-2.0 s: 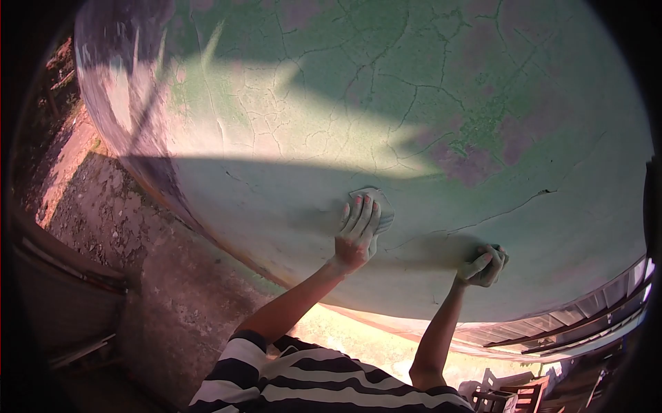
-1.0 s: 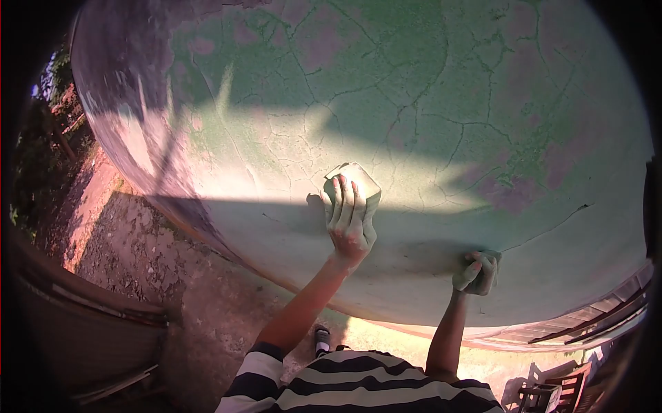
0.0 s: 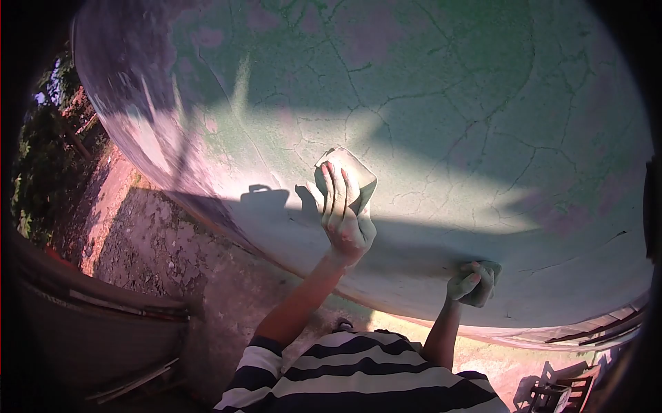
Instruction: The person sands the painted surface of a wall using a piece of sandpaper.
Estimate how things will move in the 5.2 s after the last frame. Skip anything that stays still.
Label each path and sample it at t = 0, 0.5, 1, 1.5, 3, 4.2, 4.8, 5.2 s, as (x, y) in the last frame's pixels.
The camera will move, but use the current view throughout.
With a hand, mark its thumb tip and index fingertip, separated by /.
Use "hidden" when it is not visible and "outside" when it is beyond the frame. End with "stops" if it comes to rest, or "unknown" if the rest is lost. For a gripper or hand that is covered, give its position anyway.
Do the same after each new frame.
piece of sandpaper: (346, 174) (362, 189) (307, 164) (273, 150) (228, 87) (269, 77) outside (347, 62)
left hand: (362, 202)/(349, 169) (366, 213)/(367, 184) (322, 189)/(302, 157) (291, 171)/(270, 142) (243, 119)/(237, 85) (267, 92)/(261, 59) (254, 16)/outside (346, 96)/(344, 46)
right hand: (478, 274)/(475, 264) (480, 275)/(476, 266) (481, 276)/(477, 266) (432, 265)/(427, 253) (341, 204)/(339, 202) (347, 217)/(344, 215) stops

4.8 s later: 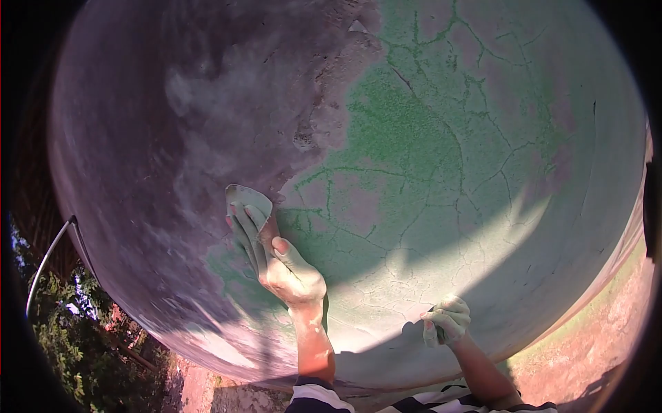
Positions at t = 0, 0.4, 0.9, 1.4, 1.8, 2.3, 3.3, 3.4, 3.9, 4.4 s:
piece of sandpaper: (250, 211) (354, 231) (343, 195) (413, 131) (388, 110) (436, 136) (426, 149) (403, 135) (500, 223) (518, 106)
left hand: (277, 242)/(259, 205) (370, 254)/(343, 221) (364, 220)/(337, 184) (439, 170)/(421, 119) (412, 196)/(402, 160) (450, 179)/(439, 126) (464, 184)/(436, 146) (447, 169)/(412, 131) (495, 248)/(498, 220) (430, 278)/(403, 256)
right hand: (428, 318)/(425, 317) (429, 318)/(424, 318) (425, 315)/(425, 316) (450, 315)/(448, 311) (497, 306)/(488, 302) (528, 233)/(522, 234) (531, 205)/(535, 207) (529, 205)/(534, 207) (512, 252)/(509, 211) (523, 130)/(512, 97)

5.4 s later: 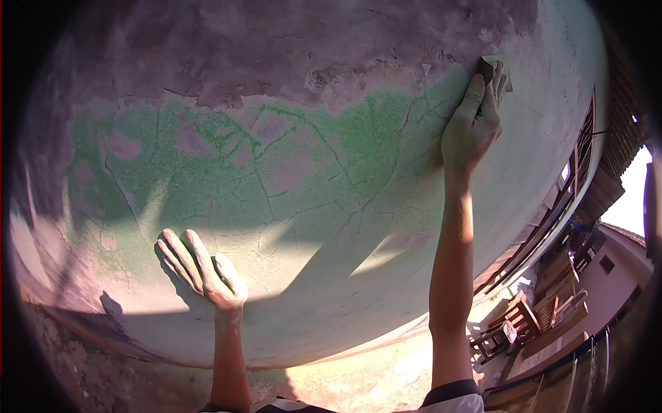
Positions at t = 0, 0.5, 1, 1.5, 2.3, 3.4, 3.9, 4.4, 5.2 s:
piece of sandpaper: (494, 78) (413, 98) (361, 100) (357, 91) (308, 110) (417, 102) (405, 107) (507, 108) (479, 156)
left hand: (216, 257)/(185, 228) (177, 251)/(151, 223) (129, 214)/(110, 180) (78, 68)/(80, 36) (113, 89)/(105, 35) (121, 125)/(108, 68) (216, 137)/(220, 90) (444, 144)/(477, 109) (455, 177)/(472, 169)
right hand: (477, 80)/(487, 61) (391, 117)/(407, 90) (332, 124)/(355, 90) (326, 113)/(352, 81) (282, 146)/(295, 108) (385, 113)/(407, 83) (381, 142)/(395, 105) (492, 124)/(500, 102) (476, 180)/(487, 167)

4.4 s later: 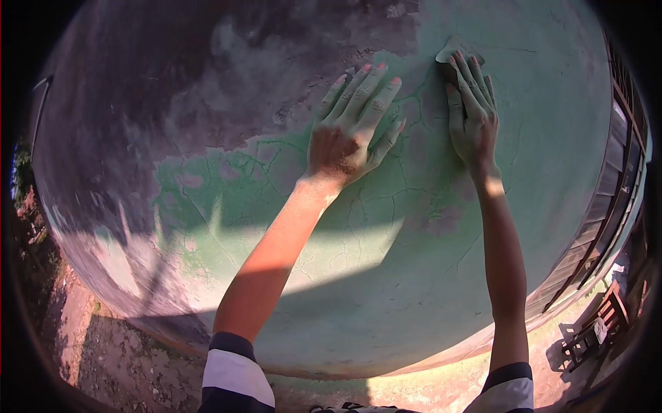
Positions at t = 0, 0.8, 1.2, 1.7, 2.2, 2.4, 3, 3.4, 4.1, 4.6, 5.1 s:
piece of sandpaper: (459, 61) (460, 121) (467, 114) (372, 118) (380, 149) (366, 119) (373, 117) (379, 143) (379, 146) (332, 111) (267, 152)
left hand: (397, 122)/(398, 80) (446, 150)/(459, 137) (464, 140)/(486, 114) (392, 139)/(380, 113) (397, 173)/(384, 149) (384, 140)/(370, 113) (399, 145)/(382, 118) (402, 167)/(385, 142) (398, 166)/(383, 142) (353, 133)/(338, 104) (284, 178)/(271, 151)
right hand: (452, 84)/(448, 59) (469, 146)/(471, 129) (499, 136)/(493, 125) (496, 147)/(489, 142) (453, 246)/(447, 246) (430, 263)/(424, 263) (374, 344)/(365, 324) (410, 316)/(392, 286) (437, 293)/(397, 279) (416, 117)/(407, 104) (399, 90)/(389, 79)

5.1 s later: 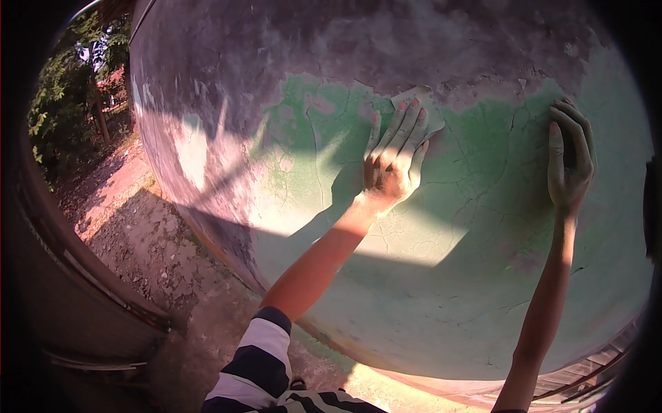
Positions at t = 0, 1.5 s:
piece of sandpaper: (416, 114) (340, 115)
left hand: (421, 146)/(421, 116) (352, 136)/(346, 109)

